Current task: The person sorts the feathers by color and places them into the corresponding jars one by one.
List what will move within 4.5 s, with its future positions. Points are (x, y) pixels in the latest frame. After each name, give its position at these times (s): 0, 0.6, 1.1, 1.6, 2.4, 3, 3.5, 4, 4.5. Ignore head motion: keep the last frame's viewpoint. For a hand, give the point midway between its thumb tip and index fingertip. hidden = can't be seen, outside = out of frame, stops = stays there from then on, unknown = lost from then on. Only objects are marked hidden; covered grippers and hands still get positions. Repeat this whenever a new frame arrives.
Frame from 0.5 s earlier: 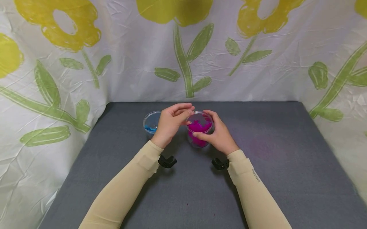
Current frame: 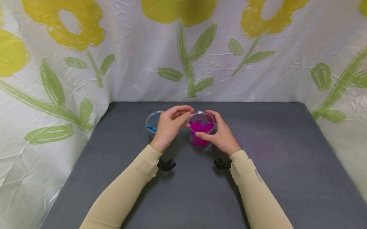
clear jar with magenta feathers: (202, 130) (202, 129) (202, 129) (202, 129) (202, 129) (206, 129) (215, 131) stops
magenta feather: hidden hidden (246, 175) (246, 175) (244, 177) (242, 178) (231, 169) (221, 164) hidden
left hand: (188, 111) (194, 125) (217, 151) (241, 188) (240, 190) (238, 191) (232, 193) (230, 186) (217, 152)
right hand: (198, 122) (200, 120) (225, 116) (215, 117) (205, 122) (206, 124) (215, 127) stops

